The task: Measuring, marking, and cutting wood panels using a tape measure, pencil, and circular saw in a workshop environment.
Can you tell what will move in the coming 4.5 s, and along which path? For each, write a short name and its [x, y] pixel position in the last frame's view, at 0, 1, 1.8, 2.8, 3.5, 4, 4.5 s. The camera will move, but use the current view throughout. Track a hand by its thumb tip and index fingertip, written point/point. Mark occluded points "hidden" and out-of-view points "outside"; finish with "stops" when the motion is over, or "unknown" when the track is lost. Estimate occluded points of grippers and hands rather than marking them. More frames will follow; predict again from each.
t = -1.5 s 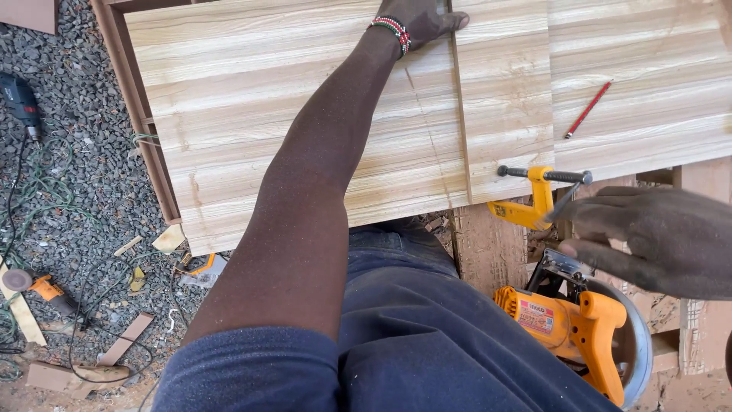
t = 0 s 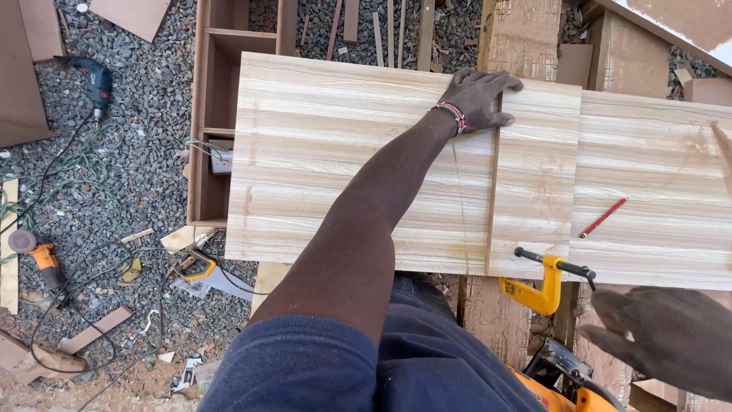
left hand: [511, 122]/[521, 88] [510, 120]/[519, 88] [509, 120]/[517, 86] [507, 119]/[516, 84] [346, 176]/[317, 133] [259, 176]/[230, 178] [259, 177]/[241, 177]
right hand: [582, 330]/[621, 337] [544, 273]/[574, 282] [576, 211]/[603, 186] [558, 245]/[577, 262] [562, 241]/[586, 254] [578, 225]/[592, 257] [481, 335]/[519, 327]

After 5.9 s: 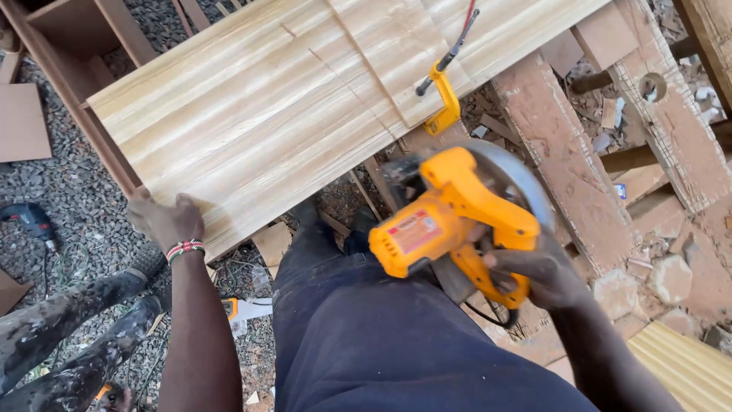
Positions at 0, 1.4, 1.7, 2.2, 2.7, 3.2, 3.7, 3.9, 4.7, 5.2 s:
orange circular saw: [463, 217] [397, 178] [397, 174] [384, 165] [365, 136] [345, 104] [313, 57] [296, 36] outside outside
light wood-grain panel: [246, 126] [246, 126] [246, 126] [246, 126] [246, 126] [246, 126] [246, 126] [246, 126] [241, 138] [235, 144]
left hand: [180, 194]/[145, 189] [343, 142]/[332, 96] [342, 143]/[329, 98] [335, 132]/[309, 90] [329, 139]/[310, 98] [333, 134]/[315, 96] [332, 141]/[320, 127] [329, 132]/[312, 109] outside/[212, 42] [206, 5]/[207, 46]
right hand: [484, 260]/[476, 244] [389, 224]/[393, 215] [388, 219]/[390, 208] [378, 216]/[385, 204] [364, 184]/[369, 174] [339, 142]/[338, 132] [301, 92]/[303, 77] [287, 63]/[291, 54] [261, 25]/[260, 10] outside

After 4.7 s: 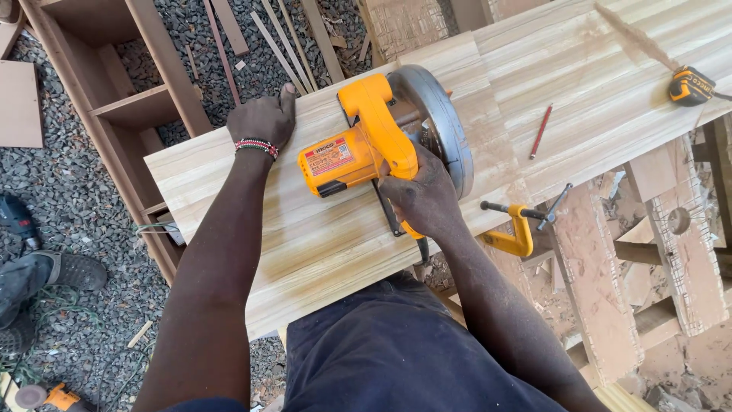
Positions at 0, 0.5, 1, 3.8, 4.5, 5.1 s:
orange circular saw: [383, 137] [363, 98] [352, 58] [580, 353] stops
light wood-grain panel: [292, 212] [288, 221] [285, 215] outside outside outside
left hand: [296, 88]/[281, 116] [291, 95]/[278, 124] [289, 116]/[272, 119] outside outside outside
right hand: [382, 186]/[382, 169] [358, 133]/[360, 119] [336, 74]/[342, 64] outside outside outside

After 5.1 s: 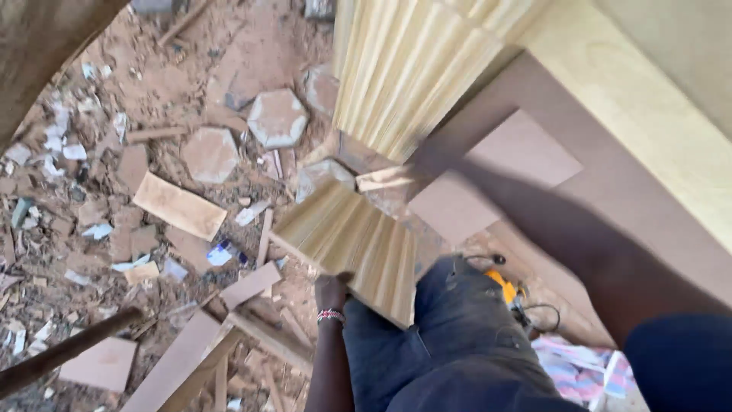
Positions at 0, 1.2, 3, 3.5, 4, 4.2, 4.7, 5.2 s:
light wood-grain panel: [355, 246] [266, 113] [171, 284] outside outside outside outside outside
light wood-grain panel: hidden [323, 85] [247, 66] outside outside outside outside outside
left hand: [353, 270]/[346, 276] [315, 140]/[305, 149] [228, 303]/[216, 305] outside outside outside outside outside
right hand: [412, 154]/[426, 158] [365, 92]/[389, 54] outside unknown

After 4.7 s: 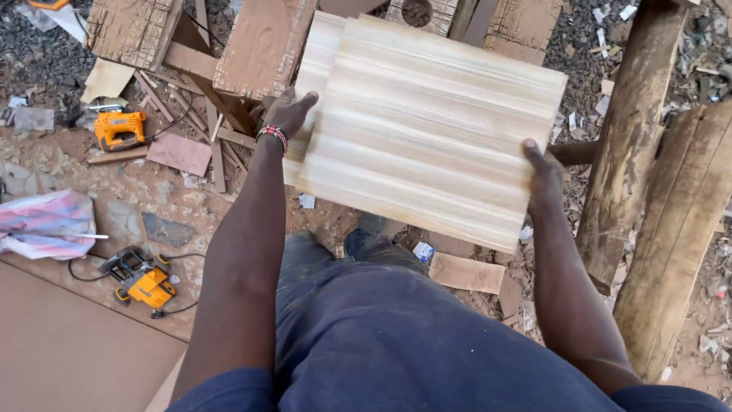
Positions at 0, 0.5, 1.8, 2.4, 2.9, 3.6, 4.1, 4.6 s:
light wood-grain panel: [315, 74] [371, 208] [412, 31] [374, 16] [372, 202] stops
light wood-grain panel: [429, 132] [411, 113] [397, 115] [415, 102] [400, 129] [381, 155] [384, 161] [388, 149]
left hand: [319, 94]/[294, 89] [310, 110]/[287, 102] [311, 136]/[270, 129] [318, 215]/[276, 141] [306, 196]/[270, 133] [290, 188]/[269, 165] [292, 190]/[268, 167] [289, 190]/[262, 172]
right hand: [528, 143]/[529, 151] [504, 124]/[510, 123] [484, 133]/[495, 125] [446, 216]/[491, 160] [444, 221]/[492, 168] [448, 223]/[481, 211] [463, 224]/[475, 220] [464, 228]/[479, 221]

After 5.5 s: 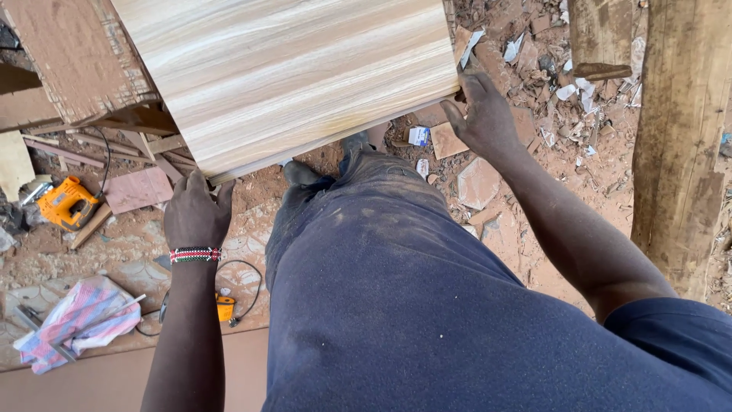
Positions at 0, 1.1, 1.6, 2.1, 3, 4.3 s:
light wood-grain panel: [297, 66] [299, 69] [286, 18] outside [297, 10] [292, 16]
left hand: [230, 180]/[201, 181] [234, 182]/[195, 166] [202, 191]/[188, 158] [181, 131]/[177, 138] [146, 61]/[134, 82] [149, 88]/[125, 79]
right hand: [441, 104]/[456, 75] [441, 104]/[449, 81] [448, 109]/[454, 82] [479, 79]/[454, 66] [414, 1]/outside [420, 6]/outside

